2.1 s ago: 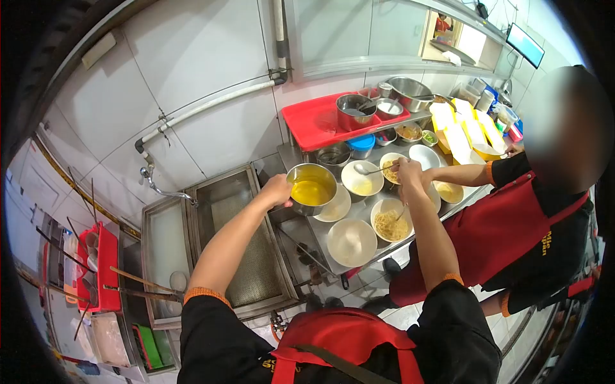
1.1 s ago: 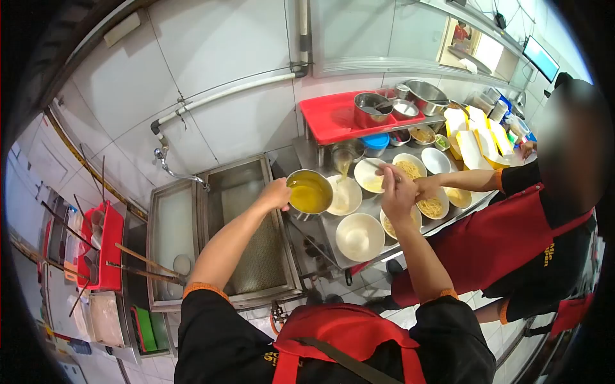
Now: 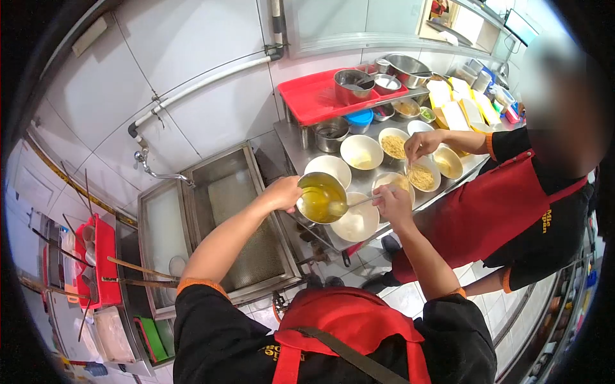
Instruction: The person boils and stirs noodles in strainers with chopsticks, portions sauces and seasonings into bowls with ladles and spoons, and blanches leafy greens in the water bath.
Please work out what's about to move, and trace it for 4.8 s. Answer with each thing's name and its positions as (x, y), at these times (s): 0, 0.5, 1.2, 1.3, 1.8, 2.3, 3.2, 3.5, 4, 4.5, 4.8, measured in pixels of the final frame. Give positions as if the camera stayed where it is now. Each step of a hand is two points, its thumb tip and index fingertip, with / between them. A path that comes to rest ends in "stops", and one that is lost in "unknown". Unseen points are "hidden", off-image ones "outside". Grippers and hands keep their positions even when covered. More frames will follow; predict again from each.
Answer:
steel pot of yellow oil: (321, 198) (300, 196) (316, 159) (315, 134) (305, 80) (305, 87) stops
metal oil ladle: (352, 204) (386, 201) (323, 184) (343, 150) (316, 80) stops
small steel bowl of white seasoning: (387, 84) (387, 84) (387, 84) (387, 84) (387, 84) (392, 77) (327, 185) (311, 175) (304, 172) (321, 163) (340, 152)
small metal seasoning spoon: (390, 82) (390, 82) (390, 82) (390, 82) (390, 82) (395, 74) (330, 174) (320, 168) (315, 161) (330, 156) (367, 137)
left hand: (298, 187)/(300, 187) (278, 185)/(280, 188) (295, 146)/(300, 151) (291, 125)/(297, 129) (287, 80)/(290, 84) (294, 80)/(285, 82) (305, 167)/(321, 167) (291, 161)/(302, 159) (283, 159)/(291, 160) (303, 148)/(310, 149) (326, 136)/(330, 140)
right hand: (380, 187)/(375, 191) (401, 218)/(397, 213) (350, 159)/(349, 156) (359, 128)/(356, 123) (399, 83)/(400, 90) (405, 81)/(405, 84) (332, 159)/(331, 160) (329, 156)/(329, 158) (323, 150)/(325, 152) (340, 142)/(341, 146) (374, 126)/(374, 131)

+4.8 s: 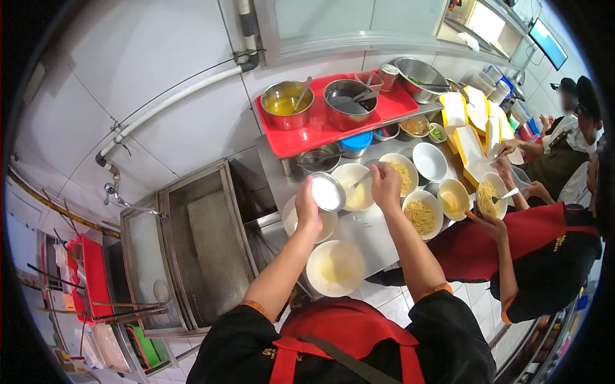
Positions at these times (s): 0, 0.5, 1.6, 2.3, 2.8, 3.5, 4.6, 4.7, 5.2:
small steel bowl of white seasoning: (326, 192) (318, 191) (312, 243) (402, 114) (390, 101) stops
small metal seasoning spoon: (359, 180) (362, 175) (344, 253) (411, 117) (393, 97) stops
metal seasoning shaker: (388, 77) (388, 77) (388, 77) (388, 77) (387, 73) (391, 152) (345, 244) (357, 231) (398, 68)
left hand: (309, 176)/(315, 176) (303, 175)/(309, 175) (296, 227)/(306, 221) (352, 149)/(359, 142) (316, 282)/(301, 273) (288, 253)/(280, 241) (255, 279)/(256, 264) (256, 276)/(258, 261) (260, 270)/(261, 258)
right hand: (370, 164)/(370, 170) (367, 162)/(370, 164) (362, 236)/(361, 242) (422, 118)/(420, 120) (391, 72)/(395, 63) (372, 159)/(385, 144) (327, 255)/(345, 240) (339, 238)/(353, 225) (396, 68)/(407, 63)

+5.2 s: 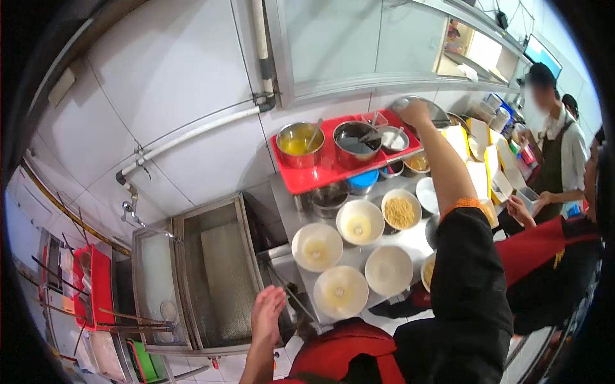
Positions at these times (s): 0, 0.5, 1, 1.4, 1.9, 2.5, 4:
small plastic tub of chili sauce: (375, 120) (371, 119) (375, 104) (343, 228) (337, 240) (331, 230) (353, 241)
small chili spoon: (375, 117) (375, 110) (376, 99) (345, 222) (356, 231) (358, 219) (352, 238)
left hand: (271, 294)/(272, 284) (290, 280)/(290, 270) (316, 227)/(313, 214) (333, 226)/(333, 218) (331, 237)/(327, 230) (325, 227)/(319, 222) (341, 225)/(342, 222)
right hand: (399, 109)/(409, 103) (371, 116)/(374, 99) (371, 112)/(371, 86) (343, 236)/(347, 199) (361, 224)/(361, 222) (365, 215)/(366, 212) (354, 255)/(348, 211)

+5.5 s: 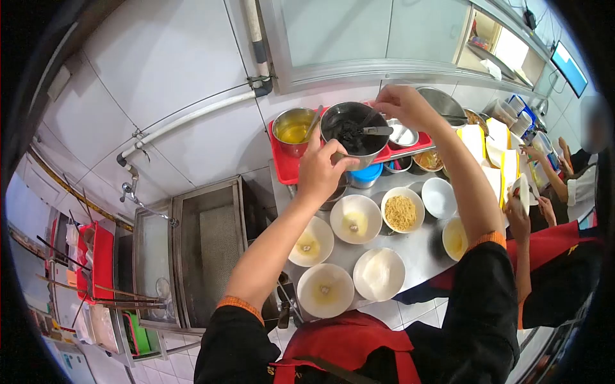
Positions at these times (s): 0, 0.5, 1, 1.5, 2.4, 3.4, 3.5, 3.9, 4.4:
steel pot of dark sauce: (354, 132) (324, 222) (309, 238) (287, 253) (254, 271) (242, 302) (245, 305) (254, 304) (260, 305)
small metal sauce ladle: (370, 118) (357, 211) (367, 211) (362, 233) (317, 241) (291, 291) (299, 285) (338, 289) (325, 310)
left hand: (356, 158)/(341, 153) (323, 249)/(310, 240) (310, 261)/(299, 255) (288, 271)/(278, 266) (264, 285)/(255, 278) (256, 308)/(247, 303) (259, 310)/(250, 304) (266, 309)/(255, 303) (270, 309)/(259, 303)
right hand: (378, 111)/(379, 108) (370, 201)/(366, 203) (399, 211)/(393, 211) (371, 257)/(367, 246) (344, 247)/(340, 243) (300, 296)/(298, 292) (316, 289)/(312, 286) (366, 300)/(362, 295) (343, 337)/(336, 334)

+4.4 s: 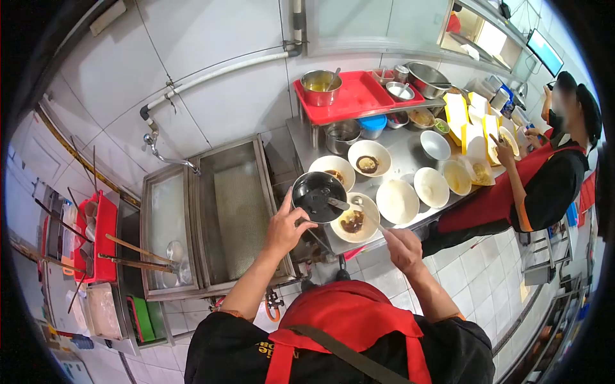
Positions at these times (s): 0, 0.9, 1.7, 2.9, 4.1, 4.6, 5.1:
steel pot of dark sauce: (319, 197) (382, 75) (359, 90) hidden hidden hidden hidden
small metal sauce ladle: (368, 213) (386, 84) hidden hidden hidden hidden hidden
bunch of wooden-handled noodle strainers: (140, 258) (140, 258) (140, 258) (140, 258) (131, 263) (129, 260) (120, 265)
metal chopsticks: hidden hidden hidden hidden hidden (179, 277) (189, 287)
left hand: (315, 222)/(304, 217) (377, 92)/(365, 91) (288, 250)/(288, 251) (124, 267)/(107, 251) (110, 253)/(120, 257) (108, 252)/(119, 260) (94, 247)/(101, 257)
right hand: (388, 236)/(384, 229) (424, 234)/(419, 230) (345, 256)/(345, 244) (172, 244)/(174, 242) (172, 281)/(176, 282) (186, 282)/(186, 279) (201, 299)/(200, 296)

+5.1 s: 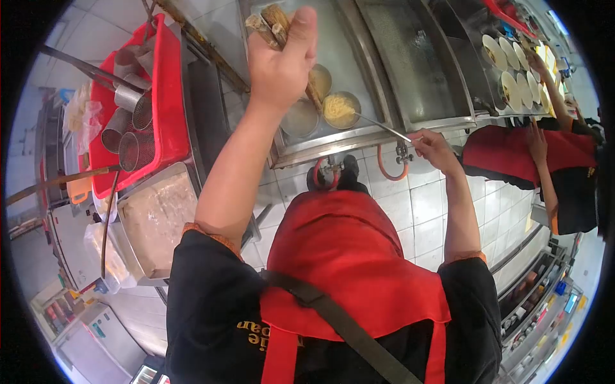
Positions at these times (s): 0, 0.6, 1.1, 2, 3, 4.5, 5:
bunch of wooden-handled noodle strainers: (306, 82) (331, 67) (324, 67) (327, 74) (309, 85) (329, 93) (319, 98)
metal chopsticks: (382, 127) hidden hidden hidden (345, 128) (330, 65) (324, 84)
left hand: (302, 9)/(303, 44) (382, 29)/(360, 47) (367, 4)/(347, 37) (371, 2)/(353, 32) outside/(337, 13) (392, 51)/(367, 67) (379, 54)/(355, 63)
right hand: (415, 141)/(410, 138) (388, 110)/(385, 106) (390, 113)/(391, 114) (357, 122)/(354, 120) (381, 139)/(379, 137) (353, 66)/(356, 62) (344, 58)/(347, 55)

